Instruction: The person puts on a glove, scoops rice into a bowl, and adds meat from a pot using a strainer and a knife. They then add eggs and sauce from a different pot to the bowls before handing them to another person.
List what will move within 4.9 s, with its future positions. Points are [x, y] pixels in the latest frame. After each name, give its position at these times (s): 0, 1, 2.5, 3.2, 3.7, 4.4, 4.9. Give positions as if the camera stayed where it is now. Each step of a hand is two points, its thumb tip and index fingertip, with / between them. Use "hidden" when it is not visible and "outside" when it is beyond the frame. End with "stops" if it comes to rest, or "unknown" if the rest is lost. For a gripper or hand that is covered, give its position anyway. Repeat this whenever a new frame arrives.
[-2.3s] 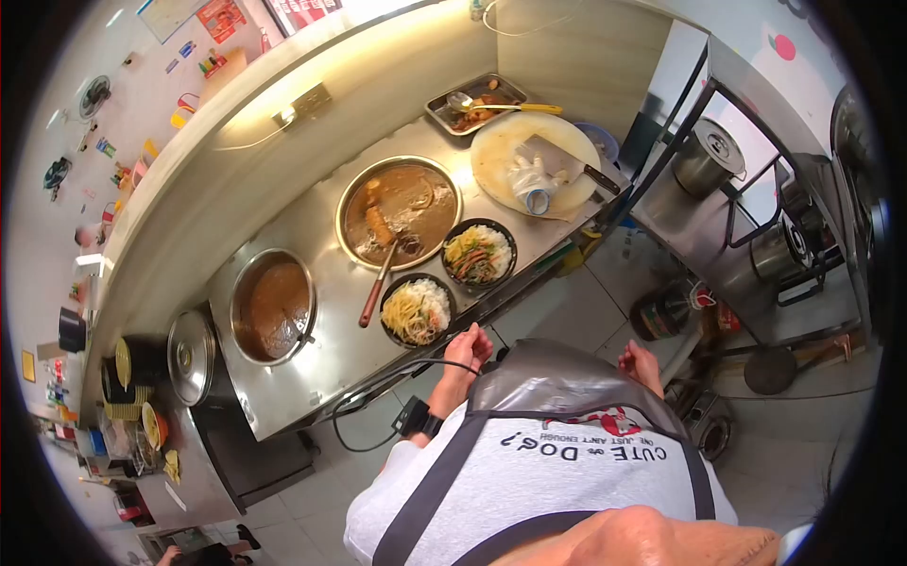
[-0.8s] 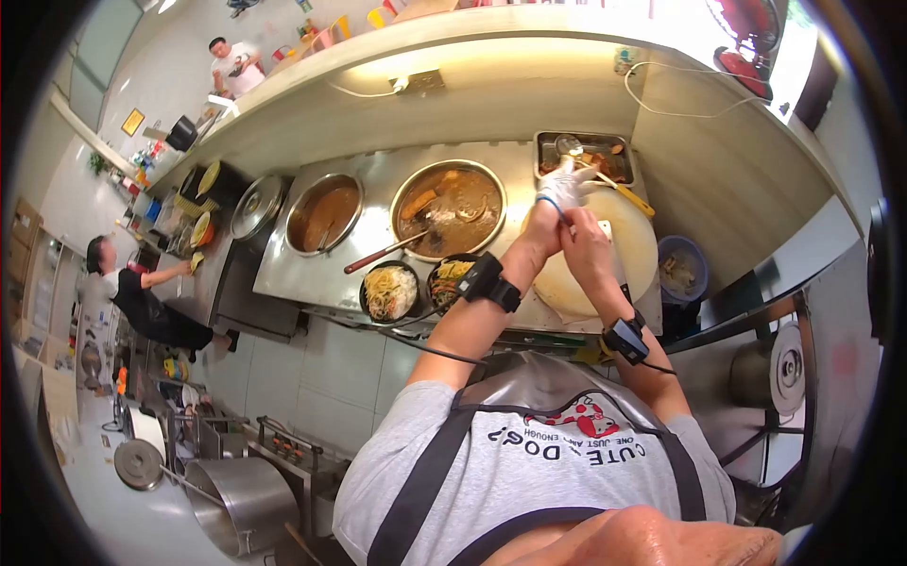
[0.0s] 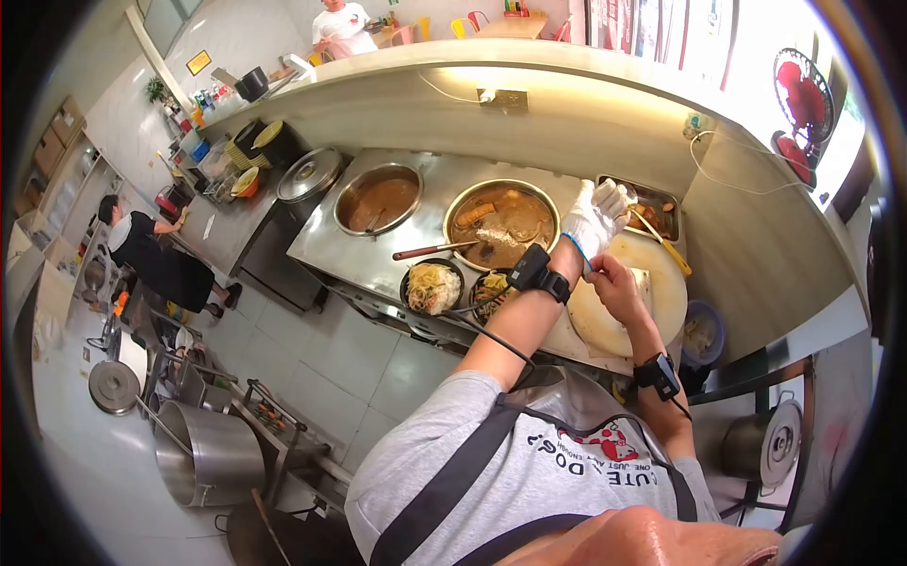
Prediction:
round steel pot lid: [309, 174] [309, 174] [312, 177] [271, 205] stops
white plastic rice paddle: hidden hidden [266, 141] [266, 141] [266, 141] [325, 179] [324, 201]
left hand: [605, 219]/[616, 196] [266, 226]/[279, 197] [166, 275]/[171, 277] [182, 239]/[188, 242] [179, 241]/[186, 248] [190, 229]/[197, 235] [191, 226]/[198, 233]
right hand: [589, 277]/[589, 272] [342, 289]/[337, 283] [305, 175]/[311, 165] [264, 204]/[267, 197] [263, 146]/[262, 154] [330, 173]/[334, 172] [330, 197]/[333, 197]

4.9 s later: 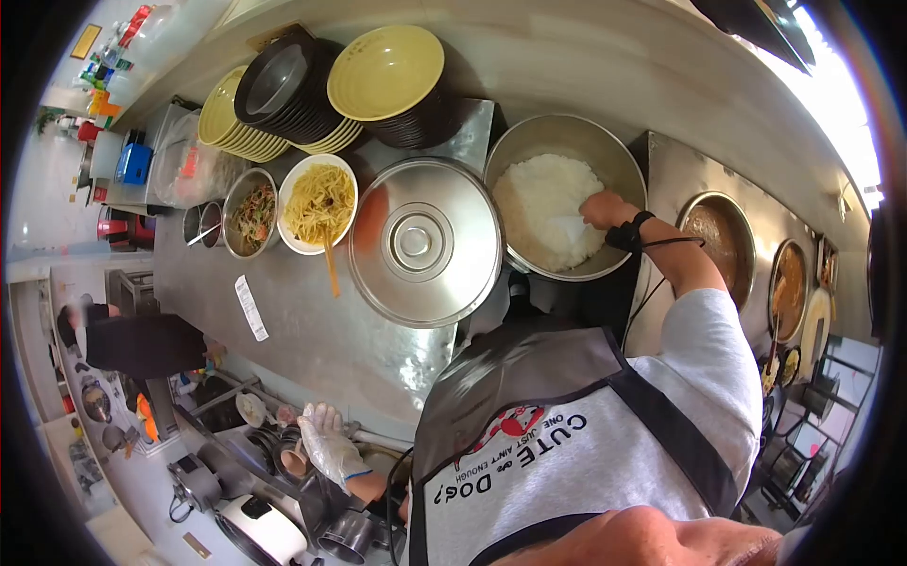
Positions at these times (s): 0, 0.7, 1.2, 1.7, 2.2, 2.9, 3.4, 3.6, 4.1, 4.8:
round steel pot lid: [421, 242] [421, 242] [421, 242] [421, 242] [421, 242] [421, 242] [421, 242] [421, 242] [424, 243] [564, 192]
white plastic rice paddle: [572, 226] [571, 223] [638, 204] [761, 196] hidden outside [406, 88] [398, 89] stops
left hand: [298, 422]/[310, 406] [294, 422]/[308, 405] [296, 420]/[308, 403] [303, 428]/[316, 413] [314, 431]/[329, 417] [316, 428]/[329, 412] [331, 448]/[342, 434] [334, 457]/[345, 442] [327, 453]/[339, 436] [318, 428]/[332, 413]
right hand: [590, 222]/[591, 218] [594, 222]/[595, 220] [673, 214]/[668, 222] [803, 234]/[790, 256] unknown

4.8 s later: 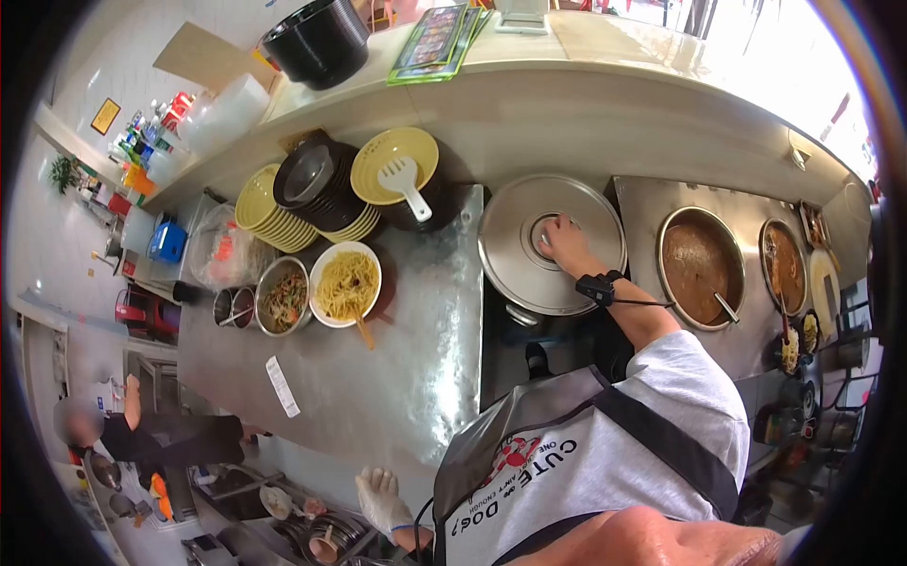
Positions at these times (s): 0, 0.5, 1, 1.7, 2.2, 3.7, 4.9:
wooden-handled metal strainer: hidden hidden hidden [787, 313] [787, 313] hidden [813, 306]
left hand: [354, 479]/[368, 470] [352, 467]/[366, 457] [351, 519]/[363, 507] [419, 425]/[461, 404] [798, 380]/[820, 377] [851, 323]/[850, 311] [772, 431]/[766, 409]
right hand: [542, 245]/[545, 228] [549, 247]/[555, 228] [545, 243]/[551, 224] [538, 459]/[533, 452] [749, 461]/[752, 454] [850, 357]/[851, 351] [804, 331]/[805, 338]

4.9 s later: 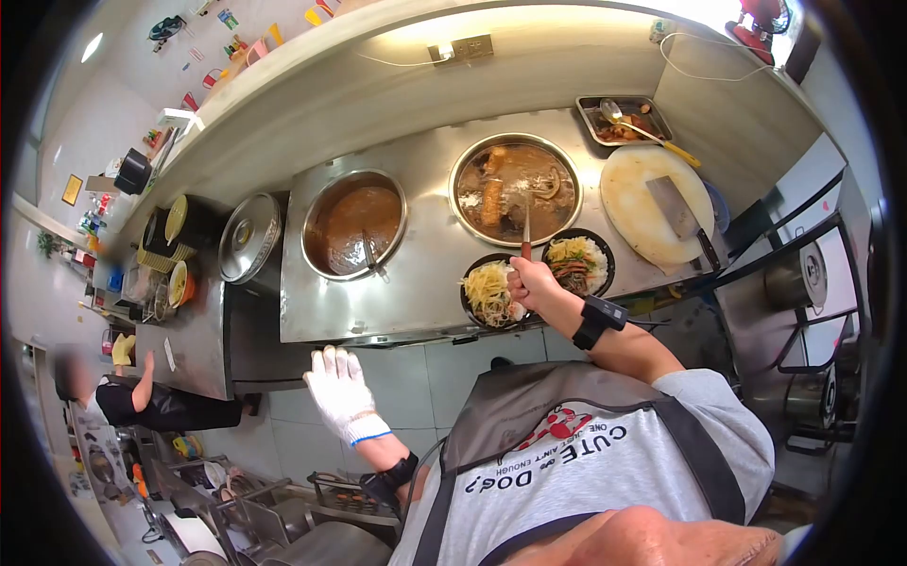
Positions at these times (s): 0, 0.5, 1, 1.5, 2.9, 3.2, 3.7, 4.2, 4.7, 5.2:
wooden-handled metal strainer: [527, 219] [552, 220] [600, 218] [601, 194] [598, 190] [604, 191] stops
small braised meat piece: hidden hidden hidden hidden hidden hidden [597, 173] [628, 188] stops
handful of braised meat: hidden hidden [569, 188] [564, 166] [567, 162] [572, 160] [569, 162] [566, 165] [563, 168] [560, 171]
left hand: [305, 375]/[318, 351] [347, 350]/[366, 325] [410, 359]/[427, 331] [438, 318]/[446, 300] [538, 190]/[540, 191] [529, 192]/[527, 192] [596, 169]/[594, 168] [596, 169]/[593, 169] [553, 189]/[547, 182] [565, 171]/[562, 168]
right hand: [511, 258]/[518, 269] [571, 284]/[580, 287] [640, 268]/[651, 274] [655, 246]/[662, 249] [665, 241]/[670, 242] [669, 242]/[672, 243] [665, 245]/[669, 247] stops

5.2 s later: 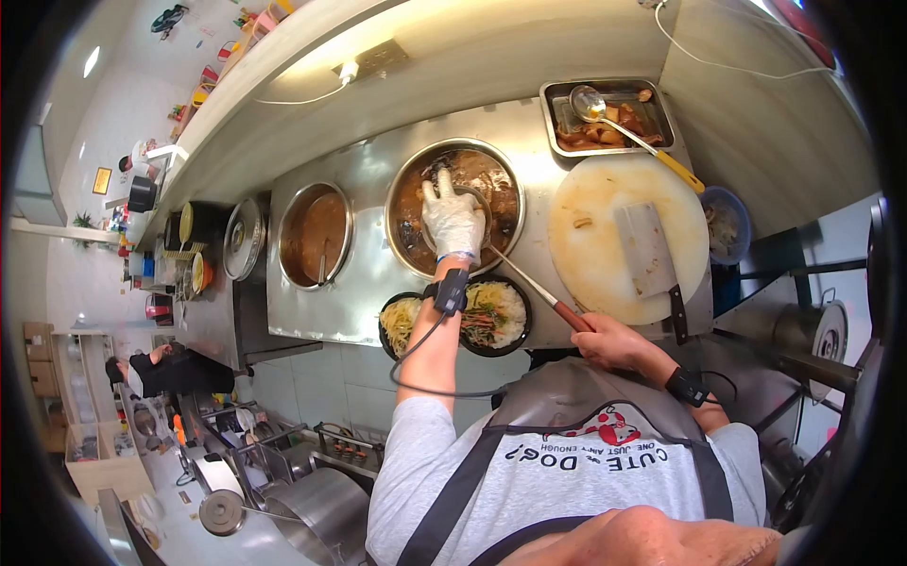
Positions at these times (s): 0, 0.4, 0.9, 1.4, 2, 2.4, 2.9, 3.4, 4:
handful of braised meat: [457, 224] [455, 227] [462, 225] [474, 217] [475, 213] [451, 213] [489, 291] stops
left hand: [478, 211]/[478, 206] [557, 214]/[556, 205] [440, 214]/[443, 206] [467, 231]/[459, 212] [468, 229]/[468, 207] [456, 234]/[449, 207] [477, 305]/[484, 284] [481, 313]/[480, 306] [476, 309]/[472, 301]

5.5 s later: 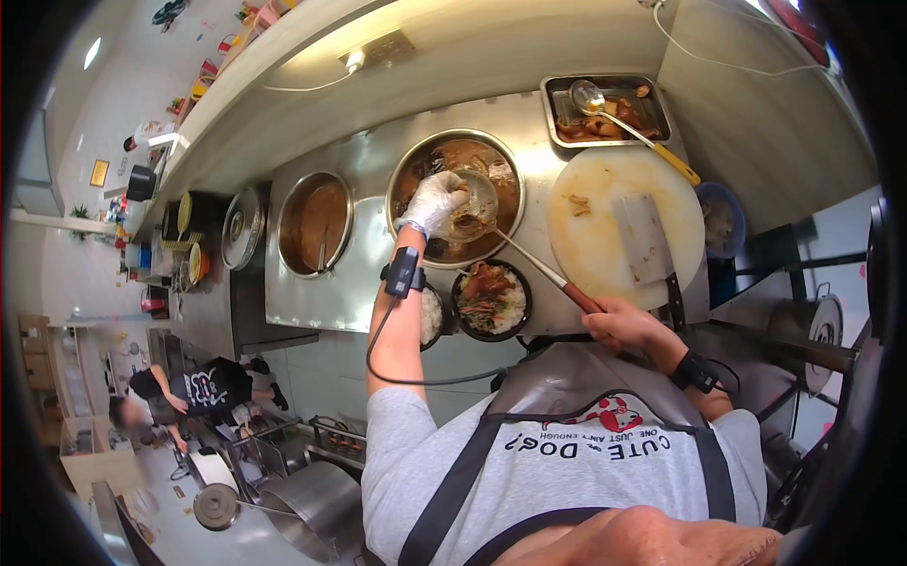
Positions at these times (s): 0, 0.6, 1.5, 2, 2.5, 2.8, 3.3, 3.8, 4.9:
wooden-handled metal strainer: [510, 242] [515, 237] [501, 188] [473, 214] [464, 233] [463, 235] [473, 226] [495, 181] [509, 218]
small braised meat piece: [463, 187] [591, 204] stops
left hand: [466, 197]/[463, 189] [583, 204]/[579, 200] [342, 227]/[354, 214] [340, 247]/[351, 233] [334, 258]/[343, 243] [331, 279]/[340, 263] [337, 270]/[347, 255] [340, 263]/[350, 248] [350, 257]/[358, 243]
right hand: [586, 322]/[593, 325] [589, 323]/[595, 323] [566, 262]/[579, 265] [533, 273]/[543, 279] [532, 278]/[540, 282] [536, 277]/[542, 280] [548, 287]/[557, 288] [575, 256]/[585, 253] [574, 281]/[586, 289]

